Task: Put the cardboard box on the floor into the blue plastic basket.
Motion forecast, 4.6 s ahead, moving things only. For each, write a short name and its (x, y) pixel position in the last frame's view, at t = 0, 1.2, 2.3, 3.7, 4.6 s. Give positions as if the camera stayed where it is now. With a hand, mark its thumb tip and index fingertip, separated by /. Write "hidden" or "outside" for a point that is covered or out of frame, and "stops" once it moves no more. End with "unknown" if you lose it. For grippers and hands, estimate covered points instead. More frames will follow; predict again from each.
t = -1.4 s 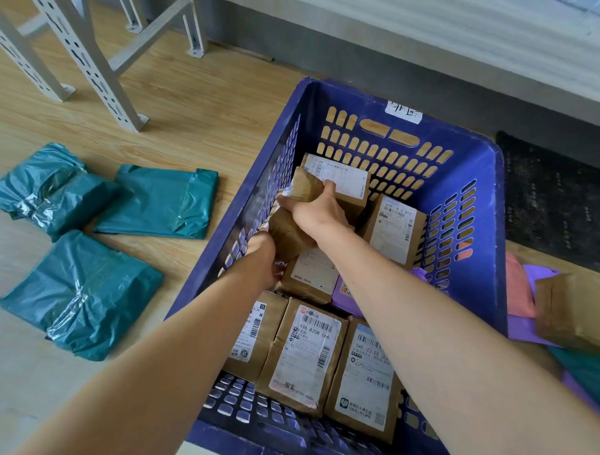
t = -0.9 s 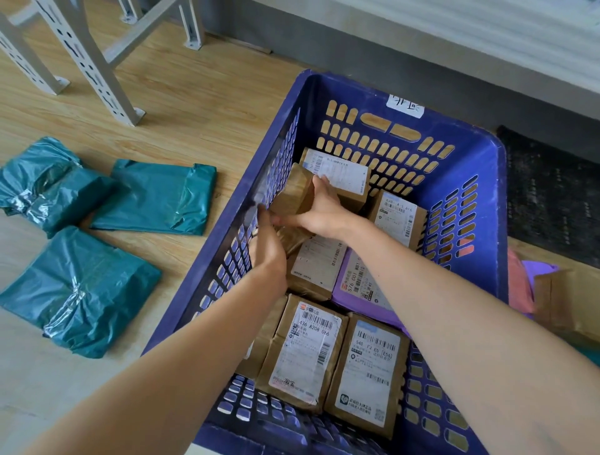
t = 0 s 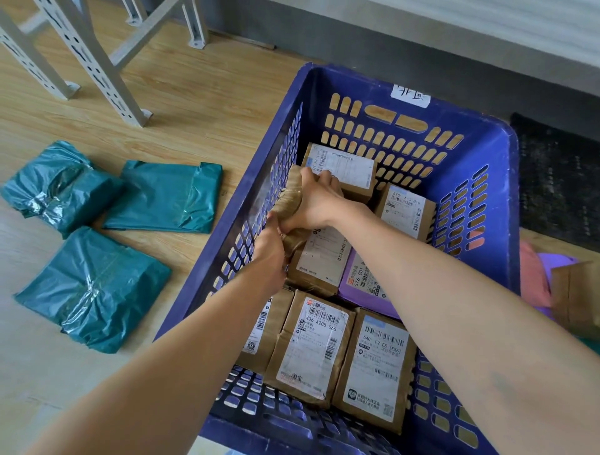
tape-wrapped brown parcel: (291, 208) (292, 209) (292, 210) (283, 220) (302, 204)
left hand: (276, 211)/(297, 227) (285, 249)/(277, 235) (313, 260)/(280, 254) (319, 258)/(288, 255) (362, 216)/(343, 182)
right hand: (274, 229)/(298, 174) (273, 237)/(305, 163) (280, 231)/(301, 150) (272, 243)/(304, 173) (374, 187)/(397, 150)

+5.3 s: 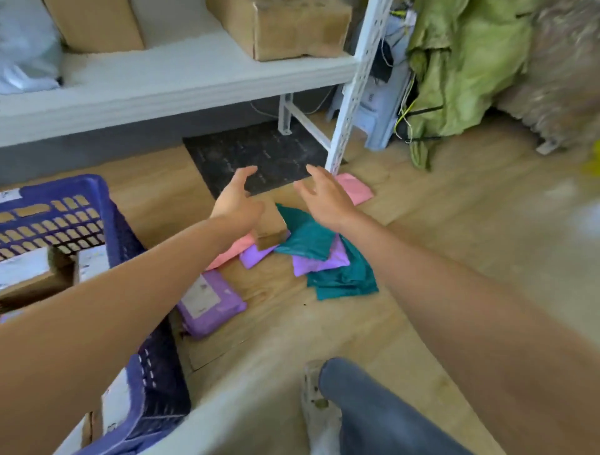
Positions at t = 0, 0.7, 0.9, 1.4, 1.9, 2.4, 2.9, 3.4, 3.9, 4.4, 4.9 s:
plain cardboard box with side label: (390, 253) (390, 253) (390, 250) (397, 253) (390, 211) (250, 160) outside (47, 269) (75, 246) (60, 246) (69, 249)
left hand: (260, 201)/(254, 164) (376, 243)/(379, 229) (377, 243)/(373, 231) (384, 248)/(385, 238) (371, 218)/(373, 202) (213, 191)/(210, 149) outside outside (22, 263)/(22, 268) (12, 243)/outside (153, 187)/(149, 171)
right hand: (296, 183)/(307, 168) (422, 258)/(431, 249) (417, 263)/(423, 262) (411, 263)/(419, 260) (409, 221)/(420, 211) (263, 183)/(291, 149) (17, 230)/(31, 160) (47, 266)/(65, 250) (75, 273)/(84, 238) (63, 250)/(63, 216) (202, 203)/(202, 177)

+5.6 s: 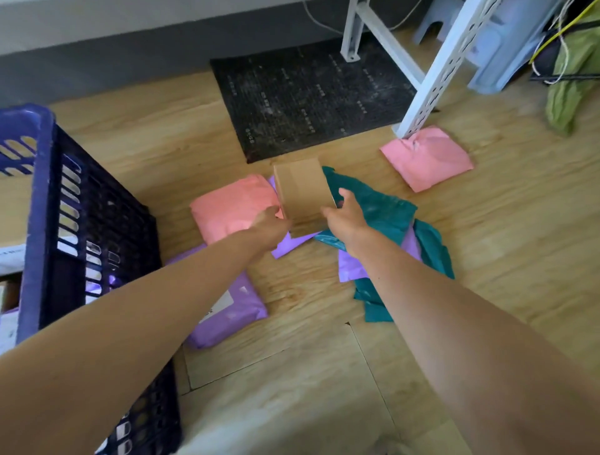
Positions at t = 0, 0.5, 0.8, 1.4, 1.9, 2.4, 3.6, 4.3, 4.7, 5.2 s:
cardboard box with taped seam: (304, 194) (294, 158) (210, 102) outside outside outside outside outside outside outside
left hand: (294, 220)/(282, 207) (274, 174)/(274, 168) (193, 129)/(142, 88) unknown
right hand: (327, 210)/(340, 190) (314, 184)/(322, 176) (221, 113)/(239, 138) unknown

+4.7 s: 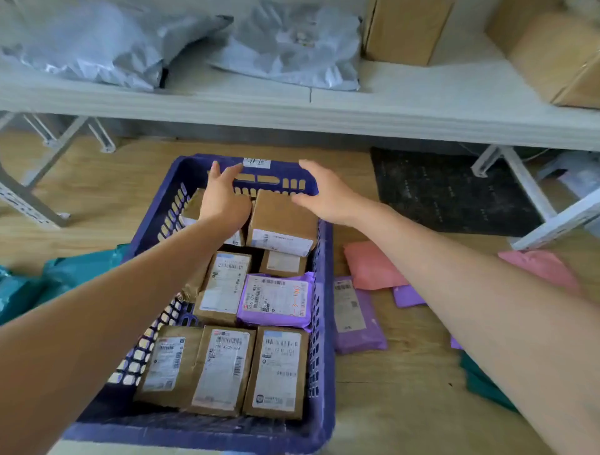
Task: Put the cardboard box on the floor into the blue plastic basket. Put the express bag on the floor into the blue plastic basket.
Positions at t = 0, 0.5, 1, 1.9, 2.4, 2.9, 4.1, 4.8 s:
pink express bag: (542, 269) (542, 269) (542, 269) (542, 269) (542, 273) (577, 272) outside (314, 247)
left hand: (233, 200)/(236, 159) (526, 180)/(538, 118) (551, 233)/(551, 202) outside/(567, 264) (517, 270)/(506, 273) (556, 260)/(549, 266) (598, 241)/(599, 223) (289, 267)/(259, 267)
right hand: (290, 195)/(300, 158) outside outside outside (575, 291)/(573, 284) outside outside (361, 237)/(367, 253)

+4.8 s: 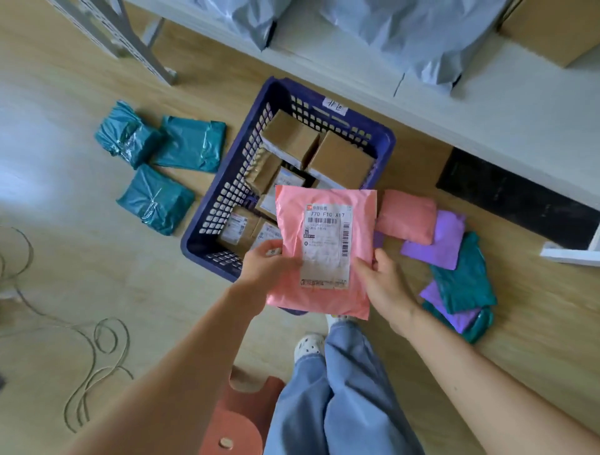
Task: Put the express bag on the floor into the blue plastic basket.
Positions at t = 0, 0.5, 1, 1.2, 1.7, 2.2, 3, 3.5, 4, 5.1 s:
pink express bag: (324, 250) (301, 214) (302, 213) (305, 213) (308, 213) (300, 229) stops
teal express bag: (465, 278) (465, 278) (465, 278) (465, 278) (465, 278) (465, 278) (465, 278) (465, 278) (467, 281) (484, 275)
left hand: (304, 261)/(292, 245) (279, 214)/(273, 200) (286, 212)/(279, 206) (287, 215)/(282, 201) (293, 224)/(288, 208) (377, 217)/(379, 203) (446, 299)/(444, 283) (431, 295)/(458, 286) (426, 287)/(454, 285) (495, 261)/(473, 265)
right hand: (352, 256)/(355, 261) (315, 225)/(320, 234) (320, 226)/(328, 225) (320, 226)/(331, 223) (312, 225)/(316, 217) (392, 252)/(395, 240) (480, 320)/(488, 318) (469, 306)/(469, 306) (482, 297)/(472, 304) (481, 295)/(483, 294)

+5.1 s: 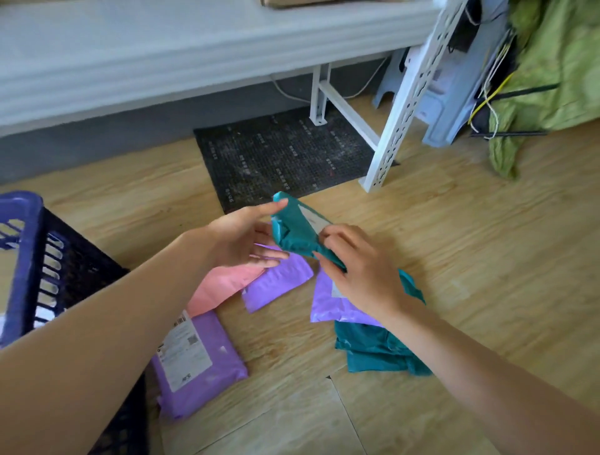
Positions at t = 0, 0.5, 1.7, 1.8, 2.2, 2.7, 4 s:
teal express bag: (305, 230) (224, 203) outside outside outside outside outside
left hand: (288, 203)/(290, 234) (176, 235)/(194, 226) unknown
right hand: (321, 250)/(325, 248) (247, 246)/(264, 220) outside outside unknown

